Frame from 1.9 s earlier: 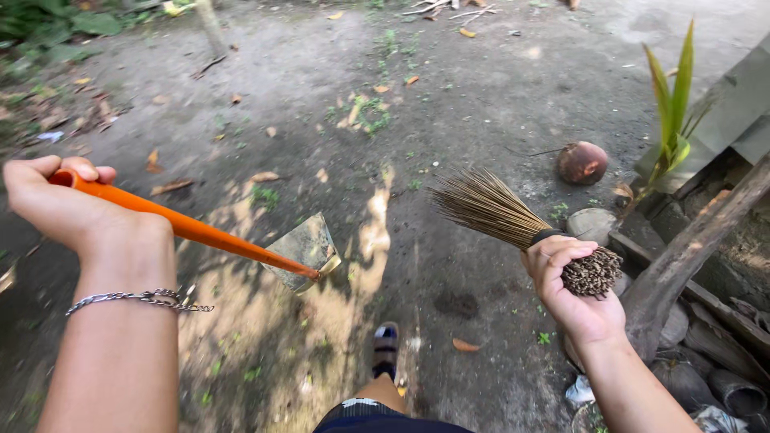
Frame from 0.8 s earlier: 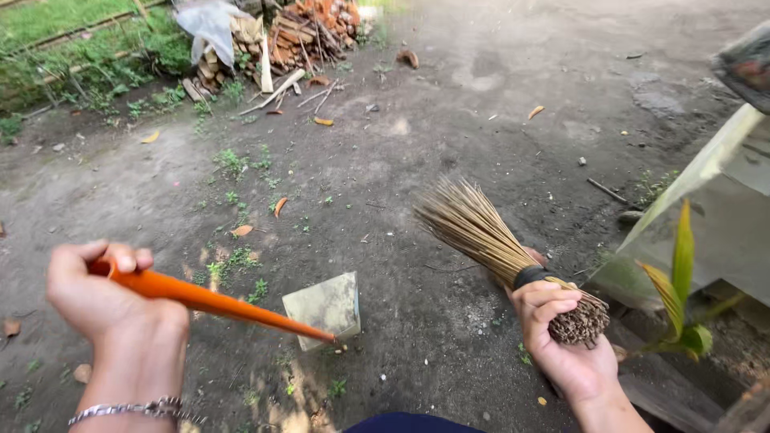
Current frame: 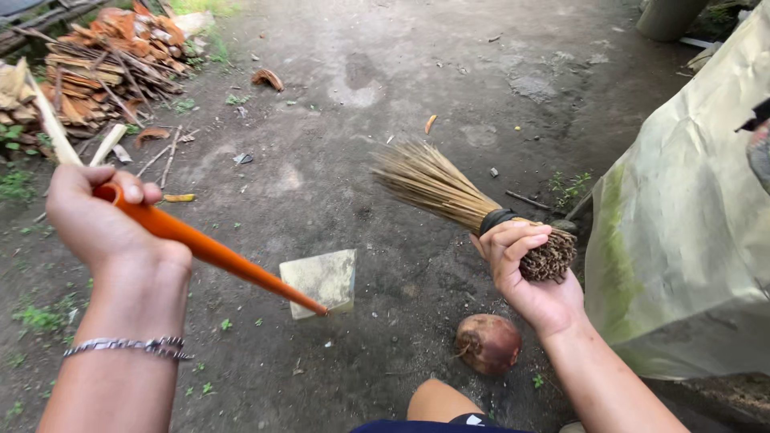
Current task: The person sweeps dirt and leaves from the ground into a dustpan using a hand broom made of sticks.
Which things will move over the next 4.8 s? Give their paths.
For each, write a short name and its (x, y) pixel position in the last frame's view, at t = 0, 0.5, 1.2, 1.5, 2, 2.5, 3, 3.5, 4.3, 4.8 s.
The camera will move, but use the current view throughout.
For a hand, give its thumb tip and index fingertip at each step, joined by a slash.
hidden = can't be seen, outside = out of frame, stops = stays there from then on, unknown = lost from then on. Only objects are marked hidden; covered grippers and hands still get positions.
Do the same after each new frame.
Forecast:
dustpan with long orange handle: (307, 290) (373, 121) (378, 14) outside outside outside outside outside outside outside
stick hand broom: (469, 207) (461, 72) outside outside outside outside outside outside outside outside
left hand: (94, 169)/(99, 180) (254, 7)/(254, 18) outside outside outside outside outside outside outside outside
right hand: (534, 226)/(516, 223) (504, 64)/(496, 69) outside outside outside outside outside outside outside outside

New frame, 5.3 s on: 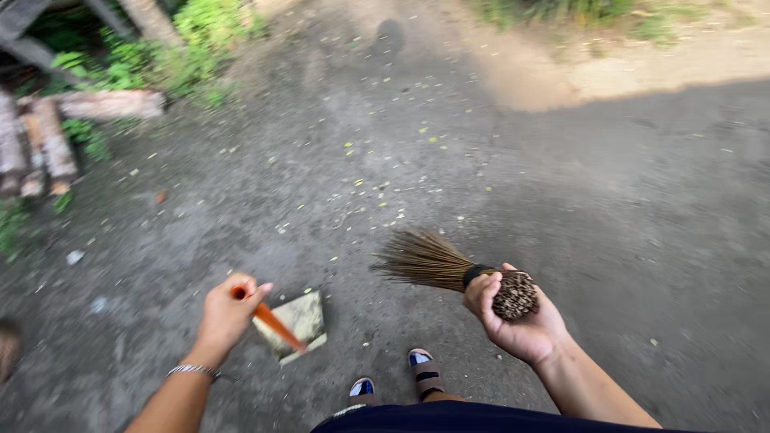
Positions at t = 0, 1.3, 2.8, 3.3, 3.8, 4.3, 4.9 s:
dustpan with long orange handle: (286, 327) (292, 236) (306, 236) (301, 209) (303, 163) (325, 161) (321, 169)
stick hand broom: (457, 273) (449, 226) (485, 212) (393, 185) (454, 148) (406, 151) (528, 127)
left hand: (268, 288)/(249, 300) (251, 244)/(260, 240) (244, 233)/(247, 230) (261, 196)/(266, 194) (243, 131)/(247, 130) (302, 152)/(306, 152) (281, 169)/(288, 168)
right hand: (503, 270)/(494, 278) (444, 212)/(442, 219) (512, 209)/(497, 222) (378, 185)/(379, 195) (474, 147)/(468, 161) (387, 154)/(388, 162) (545, 119)/(535, 133)

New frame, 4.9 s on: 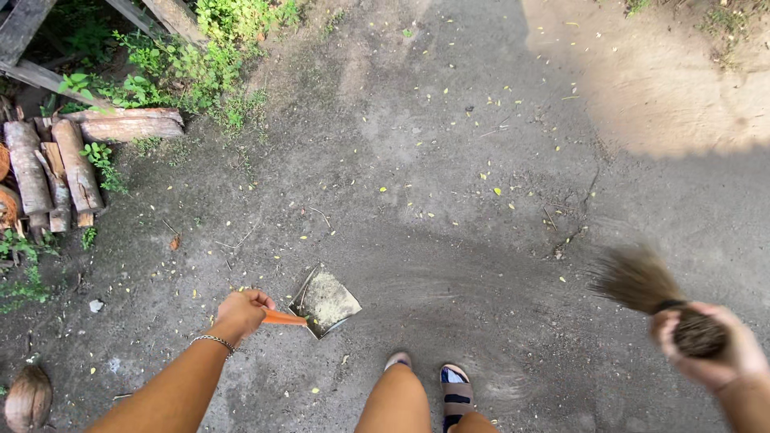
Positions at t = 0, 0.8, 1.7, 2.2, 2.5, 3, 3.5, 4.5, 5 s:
dustpan with long orange handle: (318, 304) (308, 281) (359, 234) (366, 211) (353, 230) (341, 231) (395, 161) (427, 110) (432, 87)
stick hand broom: (657, 298) (406, 249) (519, 166) (569, 166) (394, 178) (571, 135) (678, 114) (454, 86) (563, 64)
left hand: (259, 314)/(270, 310) (238, 244)/(240, 238) (306, 214)/(305, 206) (330, 178)/(318, 169) (282, 216)/(277, 208) (309, 207)/(299, 207) (313, 149)/(301, 152) (372, 90)/(360, 89) (396, 77)/(384, 76)
right hand: (698, 309)/(668, 305) (442, 259)/(434, 278) (555, 170)/(535, 188) (549, 160)/(541, 173) (423, 165)/(416, 183) (596, 123)/(576, 137) (717, 107)/(671, 138) (492, 77)/(485, 98) (548, 57)/(544, 68)

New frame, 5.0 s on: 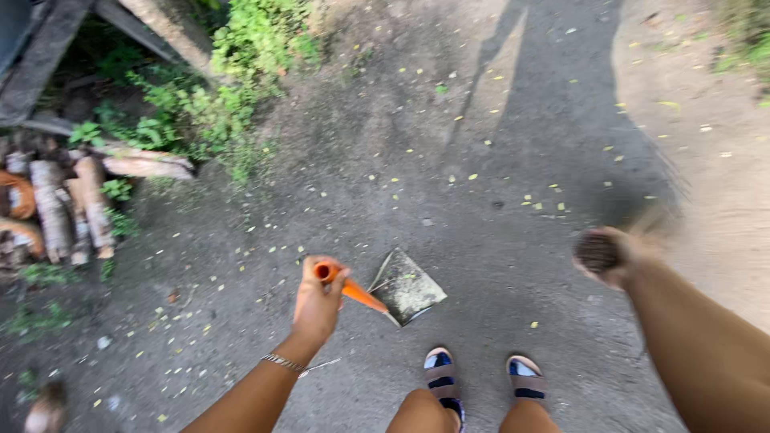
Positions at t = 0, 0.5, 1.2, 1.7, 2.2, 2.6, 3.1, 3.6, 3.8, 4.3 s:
dustpan with long orange handle: (395, 291) (384, 300) (360, 341) (289, 388) outside outside hidden outside outside outside
stick hand broom: (614, 244) (459, 281) (479, 317) (622, 301) (595, 248) (453, 386) outside outside outside outside
left hand: (347, 273)/(333, 268) (318, 303)/(310, 297) (249, 346)/(245, 340) (132, 322)/(142, 328) outside unknown
right hand: (593, 229)/(586, 236) (489, 313)/(481, 320) (527, 321)/(500, 327) (706, 314)/(672, 312) (658, 212)/(629, 230) (473, 330)/(467, 357) outside outside outside outside

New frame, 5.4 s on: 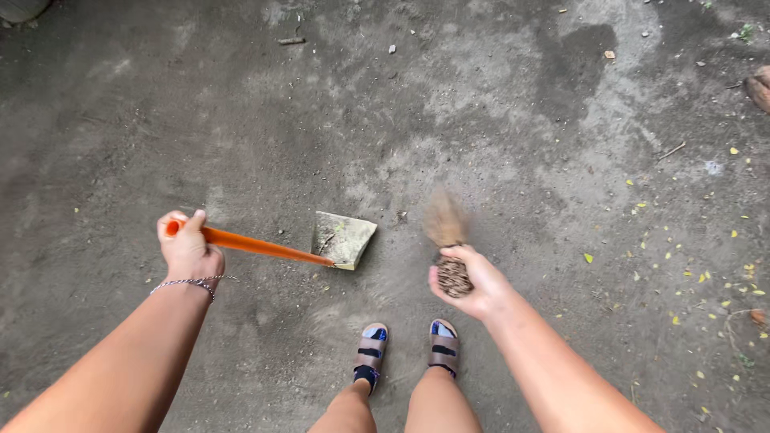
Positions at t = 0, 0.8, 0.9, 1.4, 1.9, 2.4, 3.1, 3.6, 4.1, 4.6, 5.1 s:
dustpan with long orange handle: (332, 244) (344, 234) (340, 230) (323, 203) (307, 158) (344, 125) (318, 105) (272, 80) (302, 28) (294, 22) outside
stick hand broom: (450, 243) (495, 192) (404, 189) (467, 148) (319, 133) (544, 56) (465, 42) (275, 41) outside outside outside
left hand: (200, 211)/(179, 216) (253, 245)/(244, 248) (260, 245)/(250, 247) (249, 206)/(243, 206) (258, 150)/(253, 148) (297, 109)/(297, 109) (242, 101)/(240, 101) (218, 69)/(215, 69) (228, 17)/(226, 18) (211, 14)/(207, 14) outside
right hand: (446, 251)/(451, 251) (498, 200)/(496, 207) (428, 197)/(415, 211) (508, 146)/(492, 159) (355, 131)/(342, 150) (526, 57)/(524, 73) (487, 30)/(472, 41) (291, 33)/(290, 51) outside outside outside

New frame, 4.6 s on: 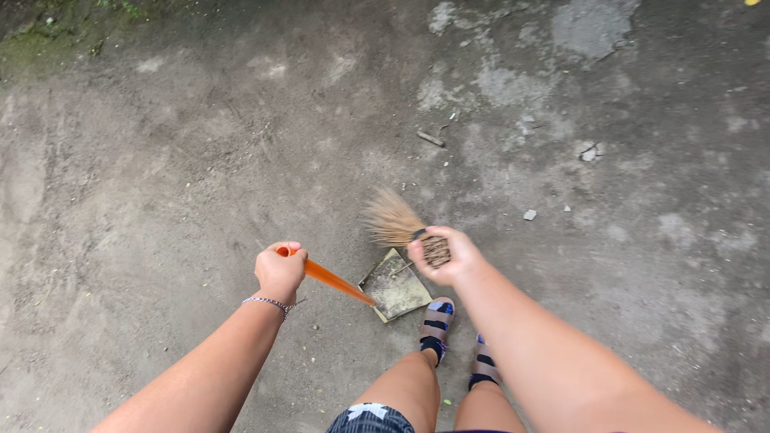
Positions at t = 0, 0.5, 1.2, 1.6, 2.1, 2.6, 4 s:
dustpan with long orange handle: (385, 289) (370, 224) (388, 194) (399, 161) (382, 123) (379, 79) (412, 73)
stick hand broom: (409, 231) (603, 233) (578, 172) (626, 118) (362, 20) (536, 73) (509, 49)
left hand: (303, 253)/(299, 250) (288, 209)/(285, 208) (318, 182)/(314, 182) (310, 129)/(305, 131) (317, 103)/(313, 106) (323, 91)/(323, 88) (381, 56)/(384, 58)
right hand: (430, 229)/(418, 240) (572, 227)/(591, 227) (626, 171)/(600, 171) (641, 89)/(622, 96) (363, 2)/(352, 21) (577, 55)/(569, 55) (521, 48)/(508, 65)

